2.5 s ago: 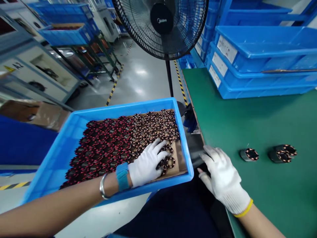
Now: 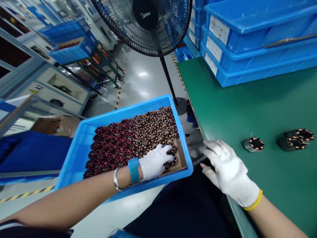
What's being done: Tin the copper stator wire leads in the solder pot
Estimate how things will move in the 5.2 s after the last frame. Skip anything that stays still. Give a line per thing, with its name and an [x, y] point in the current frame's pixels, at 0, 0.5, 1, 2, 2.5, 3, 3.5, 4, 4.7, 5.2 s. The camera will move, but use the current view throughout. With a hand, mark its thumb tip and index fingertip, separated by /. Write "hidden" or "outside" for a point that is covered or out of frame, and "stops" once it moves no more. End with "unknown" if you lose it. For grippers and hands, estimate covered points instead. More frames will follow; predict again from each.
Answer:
bunch of copper-wound stators: [168, 157] [158, 147] [201, 142] [292, 132] stops
bunch of copper-wound stators: hidden hidden hidden [171, 135] [171, 135] [171, 135] [171, 137] [171, 135] [171, 136] [165, 132]
left hand: [165, 161]/[174, 161] [154, 146]/[168, 143] unknown
right hand: [205, 164]/[203, 151] [202, 164]/[203, 149] [250, 153]/[254, 143] [276, 143]/[285, 137] [274, 144]/[283, 138] [274, 144]/[283, 138] [275, 144]/[284, 138] [275, 145]/[288, 138] [275, 153]/[287, 148] unknown

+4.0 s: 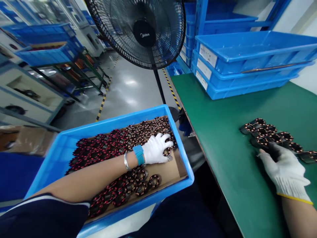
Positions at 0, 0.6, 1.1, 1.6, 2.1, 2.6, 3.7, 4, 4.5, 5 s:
bunch of copper-wound stators: [167, 145] [168, 146] [162, 142] [156, 137] [235, 141] [290, 168] [292, 173] [289, 174] [288, 156] [296, 159]
left hand: [171, 158]/[171, 145] [169, 157]/[171, 146] [164, 153]/[169, 140] [158, 144]/[162, 132] [227, 154]/[234, 141] [292, 185]/[284, 170] [287, 175]/[289, 163] [281, 175]/[280, 170] unknown
right hand: [259, 150]/[267, 144] [261, 157]/[268, 152] unknown

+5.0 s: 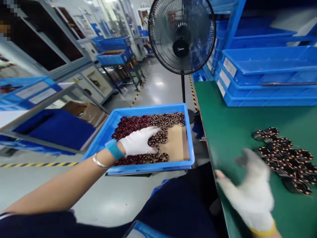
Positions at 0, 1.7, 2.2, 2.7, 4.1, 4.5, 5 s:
bunch of copper-wound stators: [158, 158] [153, 151] [160, 149] [166, 147] hidden hidden hidden
bunch of copper-wound stators: hidden hidden hidden [159, 129] [161, 137] [160, 137] [163, 140]
left hand: [158, 147]/[162, 127] [149, 158]/[161, 140] [158, 159]/[167, 142] [169, 157]/[172, 142] [157, 147]/[160, 129] [155, 147]/[160, 130] [156, 146]/[163, 133]

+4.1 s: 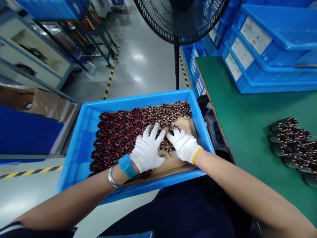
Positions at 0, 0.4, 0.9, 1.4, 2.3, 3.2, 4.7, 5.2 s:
bunch of copper-wound stators: [166, 138] [165, 138] [169, 140] [169, 140] [172, 140] [176, 140] hidden hidden
copper-wound stator: hidden hidden hidden hidden hidden hidden [192, 150] [176, 137]
left hand: [165, 151]/[164, 128] [162, 150]/[163, 128] [163, 149]/[168, 133] [160, 149]/[170, 130] [167, 151]/[172, 131] [172, 148]/[175, 132] [220, 130]/[225, 115] [152, 118]/[157, 107]
right hand: [170, 151]/[166, 132] [170, 150]/[171, 137] [173, 154]/[175, 141] [171, 152]/[177, 142] [173, 152]/[178, 140] [175, 149]/[177, 137] [224, 169]/[219, 151] [179, 139]/[177, 135]

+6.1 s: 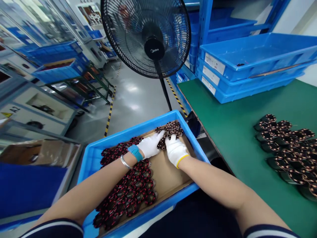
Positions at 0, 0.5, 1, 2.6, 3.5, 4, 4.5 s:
bunch of copper-wound stators: [175, 128] [175, 128] [175, 128] [175, 128] [173, 130] [207, 149] [271, 186]
left hand: [158, 149]/[163, 131] [165, 147]/[161, 128] unknown
right hand: [171, 144]/[168, 140] [172, 144]/[169, 140] [171, 144]/[169, 140] [276, 177]/[289, 160] [223, 191]/[216, 169] [232, 210]/[229, 187] outside

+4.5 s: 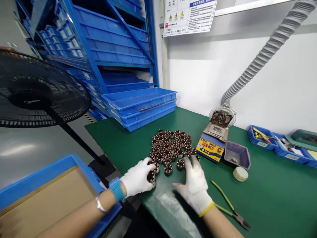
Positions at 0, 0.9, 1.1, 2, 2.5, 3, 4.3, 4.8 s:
bunch of copper-wound stators: [152, 172] [161, 158] [163, 161] hidden hidden hidden hidden hidden
copper-wound stator: hidden hidden hidden [171, 178] [173, 181] [173, 180] [206, 172] [205, 172]
green-handled wire cutters: [229, 208] [229, 208] [229, 207] [238, 215] stops
left hand: [156, 182]/[157, 169] [168, 172]/[168, 165] [166, 172]/[168, 171] [172, 183]/[176, 163] [172, 185]/[178, 165] [179, 184]/[177, 176] [200, 178]/[203, 170] [190, 159]/[190, 165]
right hand: [176, 185]/[184, 159] [196, 199]/[200, 188] [211, 218]/[214, 218] [180, 174]/[180, 177] [185, 178]/[184, 180] [187, 180]/[186, 178] [207, 172]/[205, 169] [204, 175]/[207, 171]

